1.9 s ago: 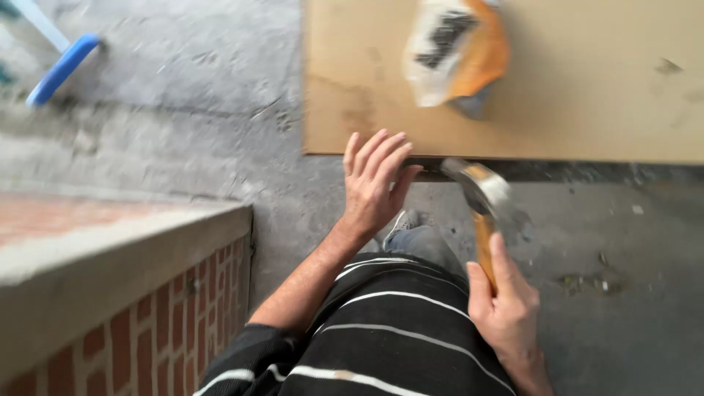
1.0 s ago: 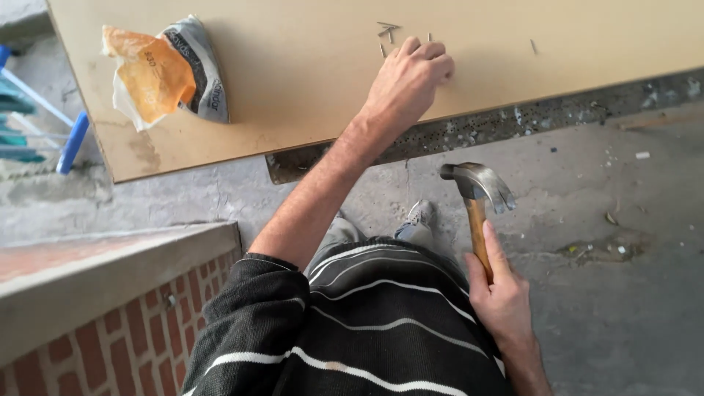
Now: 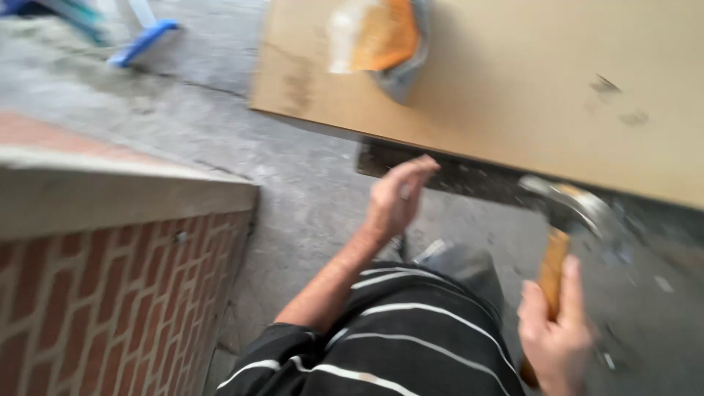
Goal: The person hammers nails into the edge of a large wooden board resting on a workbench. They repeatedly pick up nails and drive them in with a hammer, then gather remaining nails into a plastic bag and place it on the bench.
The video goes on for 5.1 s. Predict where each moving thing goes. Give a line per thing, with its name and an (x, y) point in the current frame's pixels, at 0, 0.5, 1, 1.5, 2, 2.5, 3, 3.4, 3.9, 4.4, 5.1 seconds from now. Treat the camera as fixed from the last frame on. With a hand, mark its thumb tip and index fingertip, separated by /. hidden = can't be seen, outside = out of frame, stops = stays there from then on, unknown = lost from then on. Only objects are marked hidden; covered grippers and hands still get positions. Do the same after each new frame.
claw hammer with wooden handle: (558, 247) (507, 250) (478, 213) (473, 206) (488, 222) (460, 194) (470, 195) (497, 245) (589, 252) (640, 256) (600, 269)
small steel nail: (631, 125) (631, 125) (631, 125) (631, 125) (631, 125) (631, 125) (631, 125) (631, 125) (522, 142) (519, 150) (515, 161)
left hand: (424, 172)/(428, 165) (420, 150)/(423, 147) (423, 150)/(424, 145) (424, 149)/(424, 144) (425, 155)/(422, 131) (426, 157)/(424, 133) (425, 155)/(424, 128) (520, 156)/(529, 131) (573, 154)/(577, 148) (603, 137)/(637, 123) (560, 161)/(562, 158)
right hand: (528, 285)/(568, 258) (484, 285)/(520, 258) (462, 257)/(491, 224) (456, 245)/(477, 207) (464, 252)/(486, 223) (462, 228)/(478, 194) (458, 243)/(477, 203) (482, 290)/(508, 254) (579, 302)/(604, 265) (638, 302)/(659, 259) (588, 312)/(617, 277)

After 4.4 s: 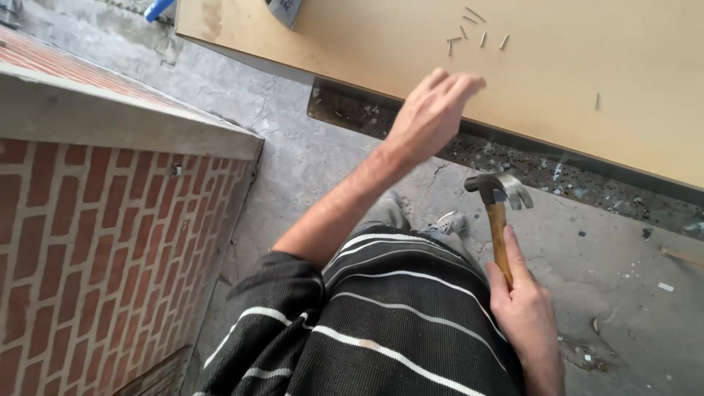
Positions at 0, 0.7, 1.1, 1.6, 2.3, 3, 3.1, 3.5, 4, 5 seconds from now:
claw hammer with wooden handle: (497, 223) (458, 232) (458, 219) (445, 163) (491, 205) (477, 185) (470, 190) (452, 166) (465, 162) (458, 161)
small steel nail: (475, 14) (475, 14) (475, 14) (475, 14) (475, 14) (475, 14) (475, 14) (475, 14) (443, 16) (386, 20)
left hand: (453, 95)/(478, 81) (423, 120)/(424, 118) (428, 126)/(428, 120) (426, 123)/(427, 117) (427, 128)/(427, 106) (422, 128)/(426, 111) (421, 128)/(426, 110) (420, 125)/(423, 108) (399, 38)/(411, 27) (379, 28)/(385, 12)
right hand: (489, 269)/(513, 228) (439, 272)/(468, 241) (436, 258)/(469, 227) (430, 207)/(454, 171) (449, 232)/(483, 207) (448, 219)/(480, 191) (440, 217)/(464, 193) (441, 211)/(465, 179) (449, 207)/(474, 169) (442, 208)/(468, 166)

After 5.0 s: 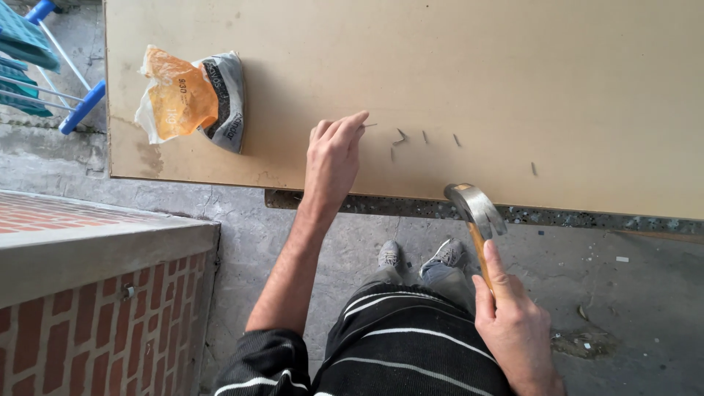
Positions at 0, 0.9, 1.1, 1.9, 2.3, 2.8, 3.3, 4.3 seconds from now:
claw hammer with wooden handle: (477, 234) (557, 285) (687, 328) (647, 298) (632, 287) (655, 248) (660, 243) outside
small steel nail: (368, 125) hidden hidden hidden outside outside outside hidden
left hand: (361, 129)/(364, 115) (492, 239)/(504, 233) (610, 259)/(625, 250) (584, 198)/(589, 194) (586, 200)/(591, 197) (586, 200)/(591, 194) (586, 201)/(593, 194) (568, 203)/(588, 190)
right hand: (476, 283)/(493, 242) (541, 340)/(539, 334) (643, 350)/(633, 342) (654, 340)/(650, 328) (645, 331)/(646, 314) (667, 306)/(674, 271) (675, 299)/(688, 264) outside

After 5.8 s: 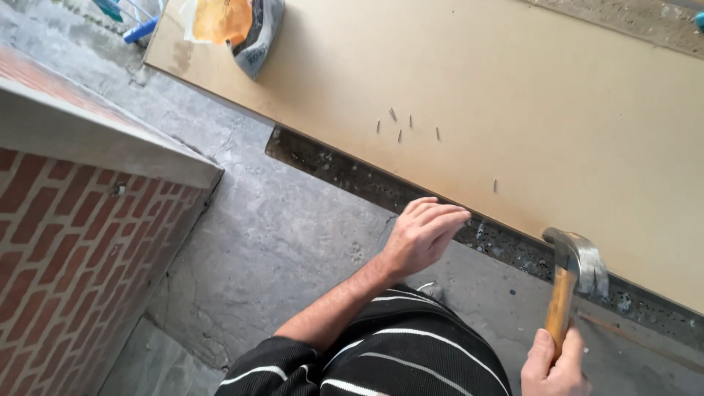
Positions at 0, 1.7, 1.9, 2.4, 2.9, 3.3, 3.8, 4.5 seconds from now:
claw hammer with wooden handle: (563, 291) (424, 214) (413, 216) (410, 225) (406, 222) (428, 225) (466, 226) (508, 236)
orange and clear plastic bag of nails: (234, 26) hidden (174, 15) (164, 6) (143, 10) (156, 21) (171, 28) (171, 28)
right hand: (544, 331)/(564, 320) (396, 245)/(408, 251) (385, 247)/(403, 246) (383, 251)/(403, 247) (381, 250)/(405, 242) (401, 251)/(415, 257) (438, 261)/(454, 261) (484, 270)/(486, 276)

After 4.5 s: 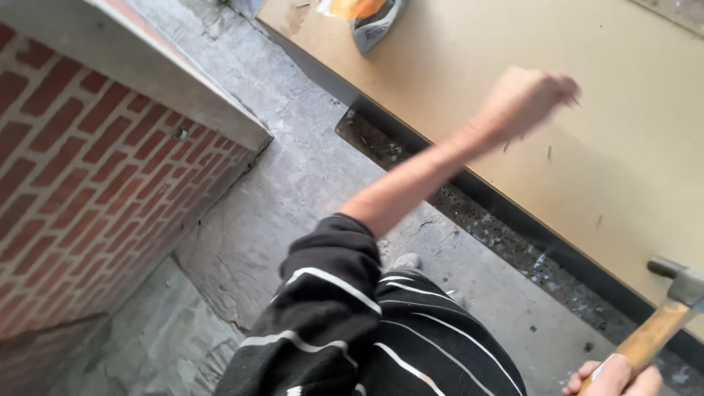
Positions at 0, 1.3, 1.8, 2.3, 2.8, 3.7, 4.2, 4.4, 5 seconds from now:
claw hammer with wooden handle: (663, 324) (563, 276) (530, 280) (560, 330) (599, 335) (595, 310) (631, 332) (626, 343) (577, 342)
handful of steel nails: (572, 98) (521, 91) stops
small steel nail: hidden hidden hidden hidden hidden hidden (521, 136) (495, 163) (546, 211)
right hand: (621, 354)/(615, 358) (528, 300)/(532, 309) (495, 299)/(497, 300) (524, 348)/(528, 344) (570, 359)/(591, 357) (569, 338)/(593, 331) (598, 351)/(613, 355) (592, 354)/(601, 366) (548, 360)/(555, 367)

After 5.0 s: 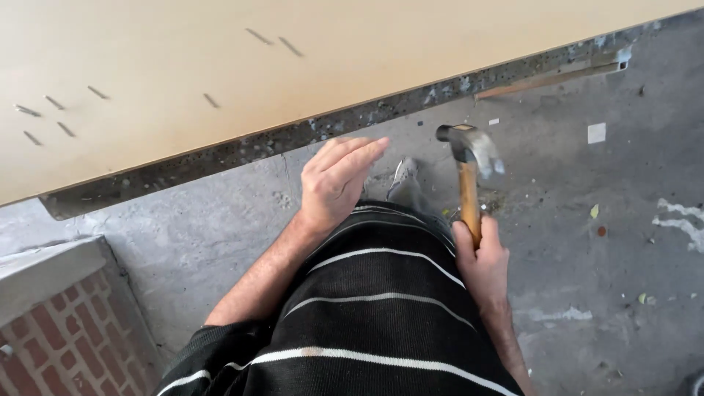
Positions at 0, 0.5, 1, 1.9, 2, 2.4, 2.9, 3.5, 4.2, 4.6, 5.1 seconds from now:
claw hammer with wooden handle: (469, 185) (477, 202) (454, 205) (412, 176) (412, 173) (413, 169) (436, 184) (458, 197) (417, 169) (435, 152) (468, 187)
small steel nail: (289, 131) (367, 119) (364, 123) (369, 123) (367, 120) (369, 120) hidden hidden hidden hidden hidden
left hand: (372, 158)/(381, 142) (365, 124)/(366, 120) (359, 125)/(360, 121) (361, 128)/(358, 121) (361, 128)/(358, 120) (361, 129)/(358, 123) (366, 133)/(360, 121) (362, 134)/(354, 107) (361, 136)/(354, 111) (336, 148)/(320, 123) (197, 120)/(190, 107)
right hand: (457, 226)/(471, 222) (471, 247)/(481, 239) (453, 249)/(467, 231) (421, 227)/(437, 182) (421, 228)/(435, 183) (421, 226)/(435, 183) (436, 237)/(454, 195) (440, 238)/(458, 207) (428, 213)/(442, 177) (433, 208)/(452, 167) (462, 237)/(488, 205)

